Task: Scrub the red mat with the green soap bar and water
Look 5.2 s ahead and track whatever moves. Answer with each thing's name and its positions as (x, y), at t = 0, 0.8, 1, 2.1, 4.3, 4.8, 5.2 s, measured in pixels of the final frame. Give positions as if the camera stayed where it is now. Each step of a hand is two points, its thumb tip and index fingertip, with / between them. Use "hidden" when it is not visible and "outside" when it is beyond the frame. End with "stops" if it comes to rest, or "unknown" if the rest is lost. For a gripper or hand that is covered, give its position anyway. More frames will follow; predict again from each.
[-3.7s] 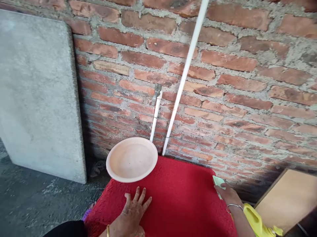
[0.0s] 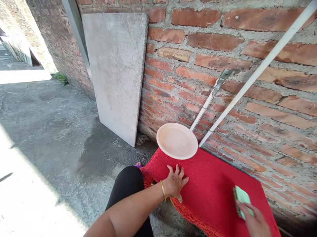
pale green soap-bar-shaped scrubber: hidden hidden (224, 196) (195, 189) hidden (254, 226) (276, 236)
left hand: (185, 204)/(188, 177) (166, 174)/(170, 162) (159, 164)/(161, 157) (157, 160)/(158, 158) unknown

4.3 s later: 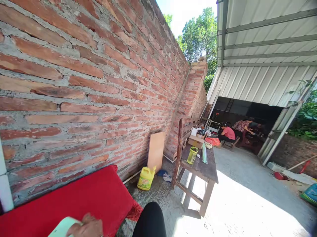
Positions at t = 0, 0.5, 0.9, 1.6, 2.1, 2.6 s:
pale green soap-bar-shaped scrubber: hidden (106, 206) (119, 191) (109, 188) (126, 179) outside

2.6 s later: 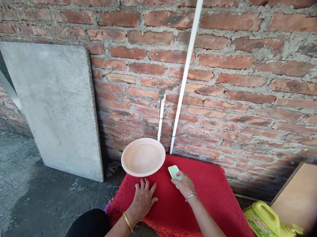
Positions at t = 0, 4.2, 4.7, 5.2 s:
pale green soap-bar-shaped scrubber: (175, 174) (209, 182) (171, 171) (208, 173)
left hand: (156, 198)/(155, 184) (147, 173)/(150, 171) (153, 170)/(151, 175) (147, 175)/(150, 174)
right hand: (174, 180)/(175, 177) (208, 185)/(208, 183) (171, 177)/(172, 172) (205, 174)/(205, 174)

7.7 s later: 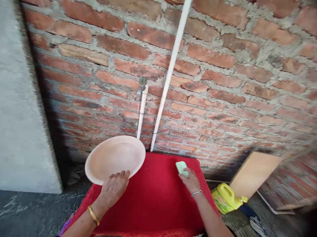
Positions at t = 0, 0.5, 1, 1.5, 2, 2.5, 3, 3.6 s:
pale green soap-bar-shaped scrubber: hidden (190, 174) (191, 177) (198, 183) (196, 178) (145, 194) (204, 200) (135, 204)

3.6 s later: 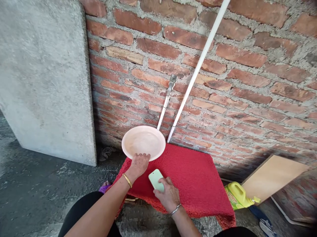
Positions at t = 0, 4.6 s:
pale green soap-bar-shaped scrubber: (157, 180) (187, 184)
left hand: (146, 160)/(148, 158) outside

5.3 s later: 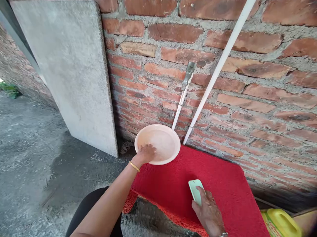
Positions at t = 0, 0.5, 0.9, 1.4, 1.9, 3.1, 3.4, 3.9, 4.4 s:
pale green soap-bar-shaped scrubber: (197, 192) (186, 186) (261, 226) (171, 200) hidden (251, 213) (177, 180) (222, 189) (225, 191)
right hand: (193, 199)/(194, 187) (185, 196)/(186, 183) (245, 222)/(255, 220) (171, 216)/(171, 196) unknown

